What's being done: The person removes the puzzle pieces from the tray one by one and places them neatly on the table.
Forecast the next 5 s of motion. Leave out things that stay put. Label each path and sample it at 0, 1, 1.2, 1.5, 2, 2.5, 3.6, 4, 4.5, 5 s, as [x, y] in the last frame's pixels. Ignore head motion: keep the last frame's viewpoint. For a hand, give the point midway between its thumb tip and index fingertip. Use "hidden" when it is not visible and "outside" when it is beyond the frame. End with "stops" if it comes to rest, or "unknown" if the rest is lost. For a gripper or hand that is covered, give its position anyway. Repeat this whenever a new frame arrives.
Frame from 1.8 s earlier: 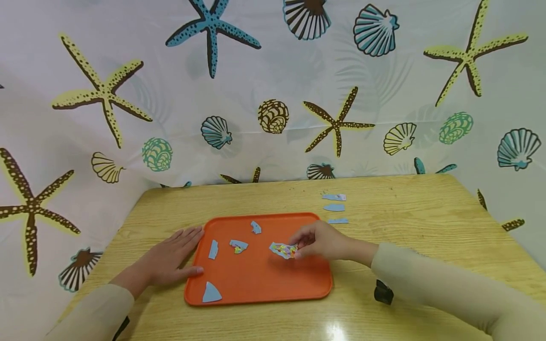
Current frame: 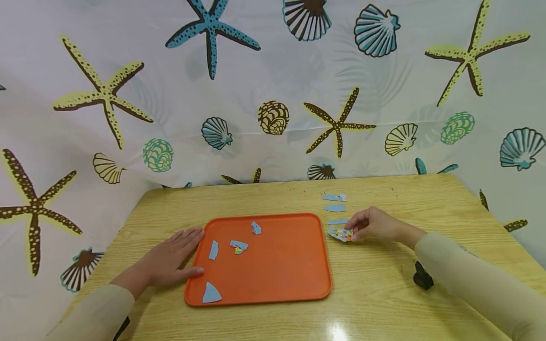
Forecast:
right hand: [327, 227] [324, 225] [324, 225] [324, 226] [324, 227] [323, 225] [282, 218] [264, 216] [251, 216] [242, 222]

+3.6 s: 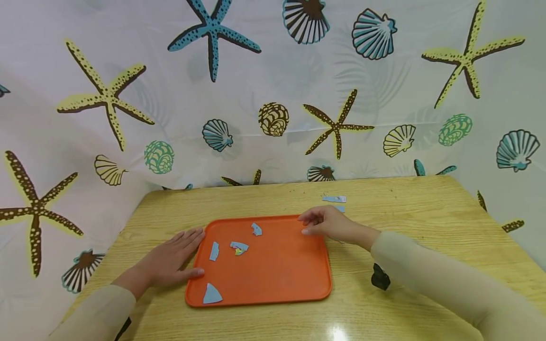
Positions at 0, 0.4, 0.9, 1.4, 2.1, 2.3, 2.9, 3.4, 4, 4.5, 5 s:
small notched light blue puzzle piece: [257, 229] [257, 229] [257, 229] [257, 229] [256, 229] [257, 229] [256, 231] [256, 230] [254, 228] [253, 225] [264, 219]
right hand: [284, 220] [266, 218] [252, 219] [244, 224] [243, 225] [242, 225] [243, 225] [244, 225] [243, 223] [243, 221] [252, 215]

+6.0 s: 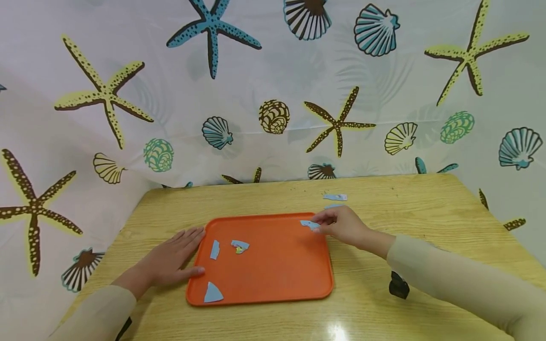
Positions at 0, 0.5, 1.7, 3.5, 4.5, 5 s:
small notched light blue puzzle piece: [311, 224] [330, 231] [344, 248] [345, 243] stops
right hand: [296, 222] [312, 226] [324, 240] [308, 229] [250, 231] [237, 234]

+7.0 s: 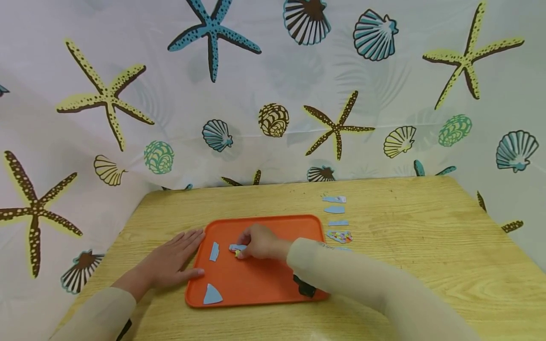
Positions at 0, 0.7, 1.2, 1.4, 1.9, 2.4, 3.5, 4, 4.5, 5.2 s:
light blue puzzle piece with yellow patch: [239, 249] [239, 246] [253, 240] [264, 241] [288, 242] [314, 243] [347, 264] [347, 269] stops
right hand: [228, 243] [228, 241] [241, 235] [250, 236] [274, 237] [297, 239] [325, 256] [325, 259] stops

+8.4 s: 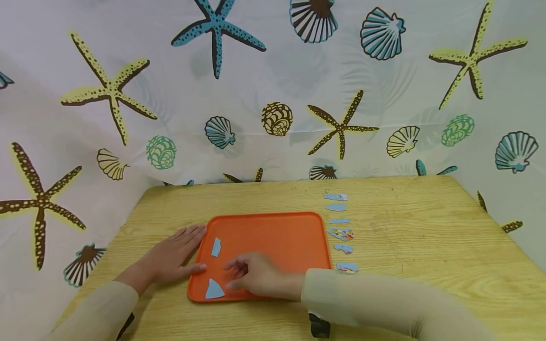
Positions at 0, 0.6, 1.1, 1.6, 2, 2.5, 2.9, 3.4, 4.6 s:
triangular light blue puzzle piece: [214, 290] [214, 290] [208, 292] [212, 292] [212, 290] [214, 289] [214, 286] [228, 273] [294, 255]
right hand: [216, 267] [202, 274] [199, 277] [204, 278] [206, 279] [207, 279] [206, 277] [217, 264] [279, 247]

